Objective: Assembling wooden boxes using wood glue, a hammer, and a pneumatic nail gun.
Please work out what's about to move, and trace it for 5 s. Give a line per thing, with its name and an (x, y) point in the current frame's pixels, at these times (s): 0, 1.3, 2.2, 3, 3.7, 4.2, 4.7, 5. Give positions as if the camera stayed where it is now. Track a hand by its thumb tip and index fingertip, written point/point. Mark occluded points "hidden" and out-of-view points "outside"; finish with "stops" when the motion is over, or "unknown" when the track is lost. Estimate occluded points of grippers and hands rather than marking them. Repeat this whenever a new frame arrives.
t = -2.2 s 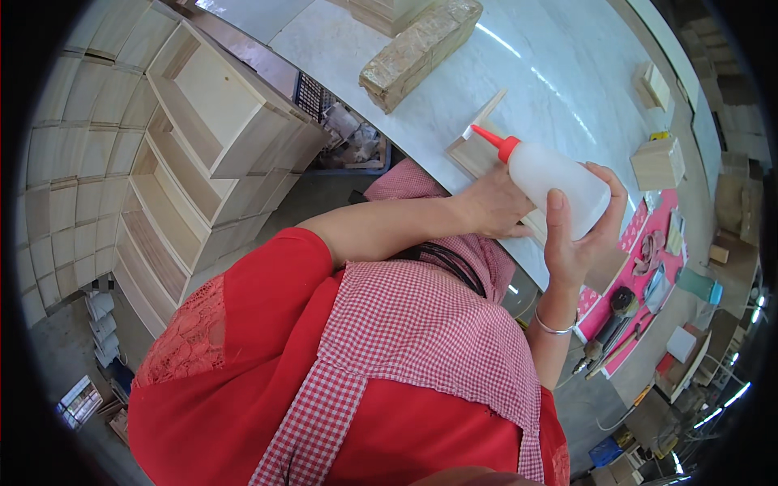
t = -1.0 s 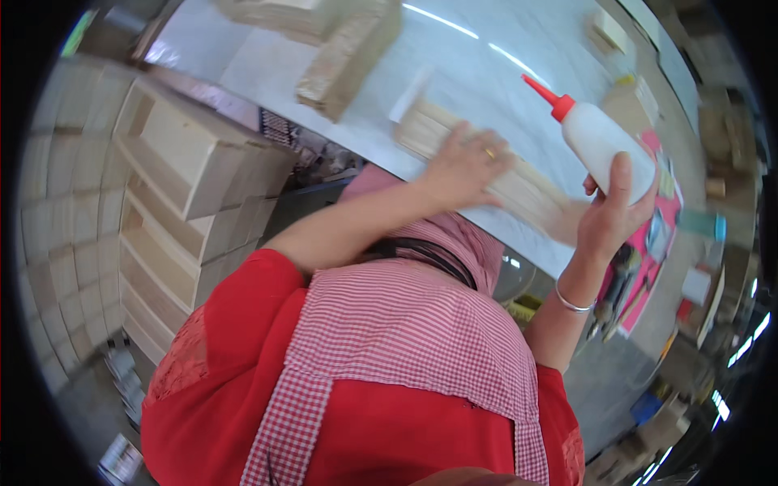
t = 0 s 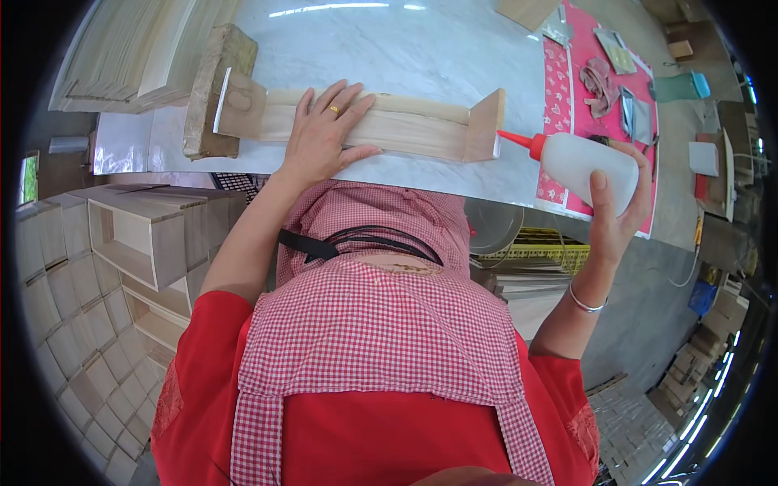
white glue bottle with red nozzle: (585, 169) (574, 76) (565, 64) stops
wooden box frame: hidden (357, 130) (357, 130) (357, 130) (357, 130) (342, 125) (347, 119) (341, 123)
long pale wooden panel: hidden hidden hidden (388, 49) (326, 66) (346, 97) (360, 95) (354, 97)
right hand: (594, 167)/(616, 146) (571, 78)/(587, 86) (591, 107)/(603, 104) (556, 99)/(584, 75) (521, 149)/(556, 103) (439, 161)/(466, 88) unknown

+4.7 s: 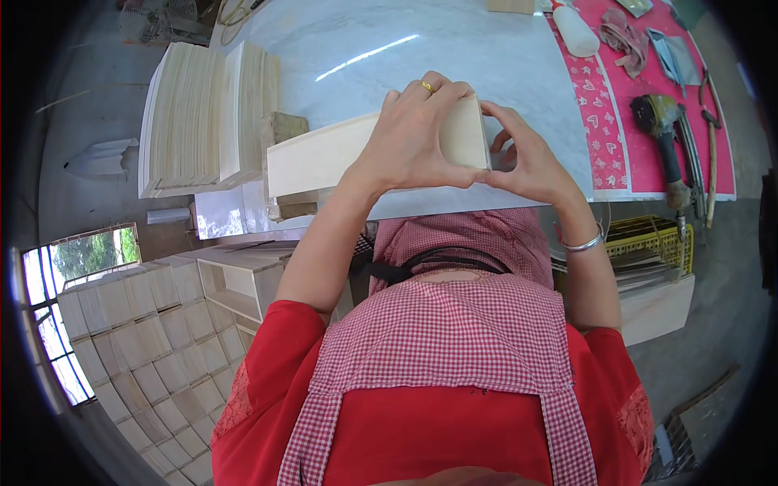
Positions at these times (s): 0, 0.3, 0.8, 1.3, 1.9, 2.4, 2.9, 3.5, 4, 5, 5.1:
long pale wooden panel: (377, 149) (378, 151) (380, 146) (382, 146) (380, 147) (381, 148) (383, 148) (381, 146) (379, 149) (380, 130) (380, 131)
pneumatic nail gun: (664, 136) (664, 136) (664, 136) (664, 136) (664, 136) (664, 136) (664, 136) (664, 136) (674, 136) (586, 141) (570, 146)
left hand: (470, 173)/(465, 93) (468, 174)/(465, 93) (469, 169)/(465, 92) (469, 168)/(468, 95) (470, 169)/(465, 94) (468, 167)/(464, 95) (470, 164)/(465, 94) (469, 163)/(463, 95) (464, 168)/(462, 99) (495, 155)/(481, 88) (494, 156)/(481, 90)

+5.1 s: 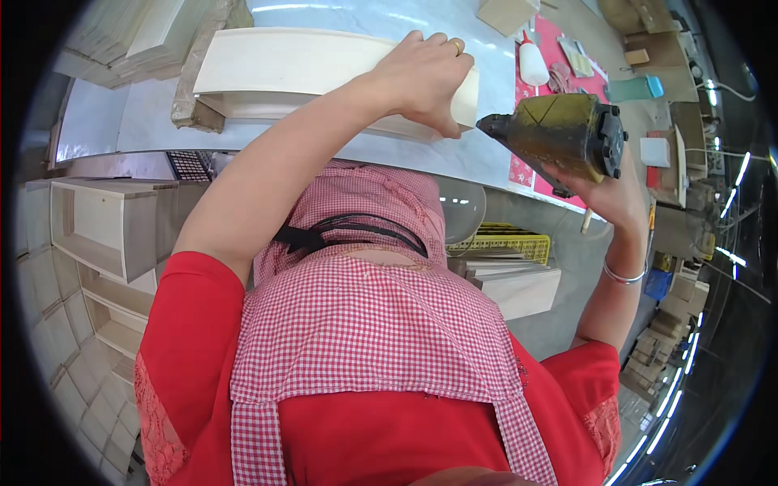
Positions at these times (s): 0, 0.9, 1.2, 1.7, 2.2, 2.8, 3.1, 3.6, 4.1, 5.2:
wooden box frame: (333, 95) (334, 96) (334, 95) (332, 101) (328, 95) (324, 94) (411, 114) (476, 122) (476, 122) (433, 135)
long pale wooden panel: (333, 63) (333, 67) (334, 67) (332, 74) (340, 70) (334, 71) (427, 93) (491, 100) (491, 100) (449, 118)
pneumatic nail gun: (559, 136) (560, 118) (558, 83) (552, 78) (526, 76) (578, 164) (593, 169) (610, 168) (570, 114) (594, 166)
left hand: (448, 125)/(460, 69) (454, 120)/(456, 68) (455, 126)/(450, 76) (452, 132)/(449, 81) (444, 126)/(448, 66) (317, 129)/(305, 80) (411, 144)/(405, 96) (330, 169)/(348, 159) (406, 110)/(407, 49) (336, 139)/(345, 65)
right hand: (550, 163)/(568, 137) (549, 150)/(561, 115) (550, 112)/(559, 85) (547, 108)/(554, 78) (525, 116)/(531, 85) (560, 188)/(573, 177) (571, 195)/(591, 176) (584, 194)/(598, 165) (550, 155)/(562, 115) (580, 182)/(590, 176)

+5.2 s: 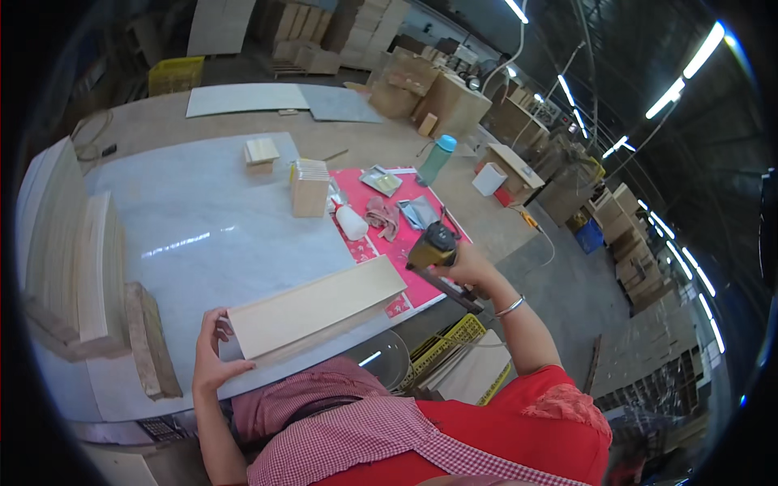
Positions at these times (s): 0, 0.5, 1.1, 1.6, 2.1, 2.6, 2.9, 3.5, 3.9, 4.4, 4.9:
wooden box frame: (319, 323) (310, 324) (319, 326) (320, 320) (334, 303) (329, 306) (337, 305) (344, 302) stops
long pale wooden panel: (319, 306) (312, 308) (316, 312) (318, 309) (330, 289) (322, 294) (329, 294) (335, 291) stops
pneumatic nail gun: (435, 253) (422, 266) (428, 267) (430, 266) (449, 234) (314, 239) (289, 244) (448, 231) (440, 239) stops
left hand: (256, 368)/(230, 313) (247, 365)/(223, 307) (250, 365)/(226, 307) (252, 363)/(230, 306) (264, 353)/(238, 298) stops
right hand: (433, 274)/(438, 262) (421, 288)/(431, 276) (427, 290)/(428, 270) (431, 291)/(432, 268) (447, 260)/(447, 240) (327, 272)/(324, 253) (302, 278)/(293, 253) (447, 250)/(452, 243) (442, 260)/(444, 251) stops

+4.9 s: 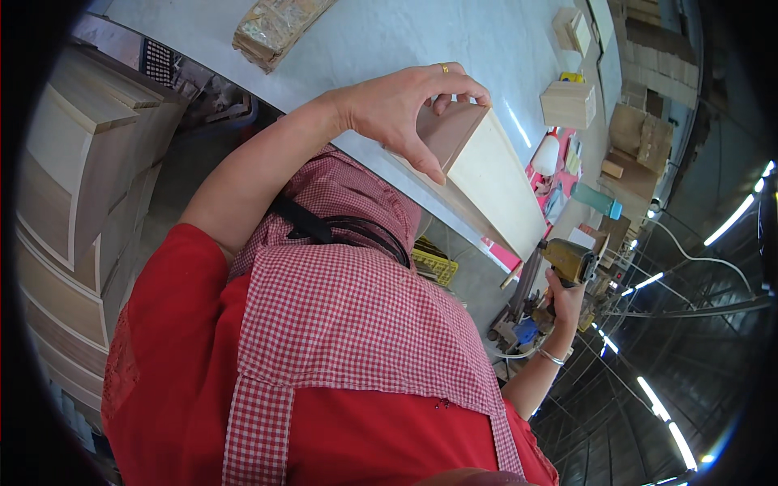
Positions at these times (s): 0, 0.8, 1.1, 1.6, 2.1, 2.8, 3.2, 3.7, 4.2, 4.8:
wooden box frame: (481, 188) (481, 188) (482, 187) (480, 187) (475, 192) (476, 195) (471, 194) (510, 156) (576, 90) (546, 54)
long pale wooden panel: (501, 183) (497, 186) (498, 186) (496, 185) (499, 182) (497, 141) (494, 139) (549, 144) (589, 117) (560, 70)
pneumatic nail gun: (565, 261) (594, 175) (591, 167) (589, 160) (573, 200) (559, 216) (554, 215) (614, 246) (538, 210) (523, 216)
wooden-handled hammer: (512, 275) (512, 275) (512, 275) (512, 275) (512, 275) (512, 275) (512, 275) (512, 275) (512, 275) (532, 248)
left hand: (429, 174)/(486, 106) (428, 179)/(484, 110) (430, 182)/(485, 112) (428, 182)/(484, 112) (442, 166)/(468, 89) (434, 129)/(461, 92) (435, 143)/(461, 92) (476, 83)/(526, 25) (647, 80)/(677, 75) (640, 3)/(685, 39)
right hand: (549, 270)/(554, 271) (567, 205)/(577, 192) (562, 201)/(575, 179) (563, 192)/(573, 171) (548, 223)/(566, 196) (536, 241)/(552, 209) (535, 241)/(549, 209) (591, 242)/(597, 240) (516, 213)/(524, 210) (506, 251)/(508, 256)

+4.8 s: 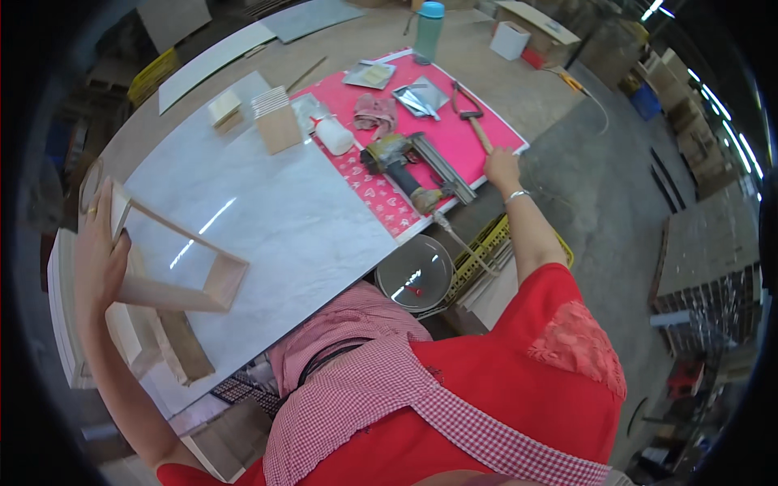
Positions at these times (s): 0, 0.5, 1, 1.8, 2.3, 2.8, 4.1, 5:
white glue bottle with red nozzle: (333, 135) (333, 135) (333, 135) (333, 135) (333, 135) (333, 135) (345, 123) (241, 265)
wooden box frame: (173, 259) (173, 251) (175, 248) (249, 237) (269, 250) (262, 253) stops
long pale wooden panel: (185, 231) (189, 227) (190, 225) (263, 267) (282, 271) (274, 272) (279, 278) (269, 278)
wooden-handled hammer: (479, 131) (340, 68) (136, 202) (497, 122) (468, 118) (478, 134) stops
left hand: (115, 230)/(109, 172) (138, 217)/(121, 164) (143, 213)/(128, 160) (179, 259)/(182, 260) (183, 291)/(200, 287) (194, 322)/(214, 309) (216, 322)/(215, 324) (312, 288)/(300, 270)
right hand: (493, 157)/(504, 153) (404, 109)/(400, 86) (269, 167)/(214, 137) (507, 145)/(515, 144) (469, 127)/(471, 120) (366, 213)/(355, 208) (348, 140)/(367, 116) (256, 250)/(253, 213)

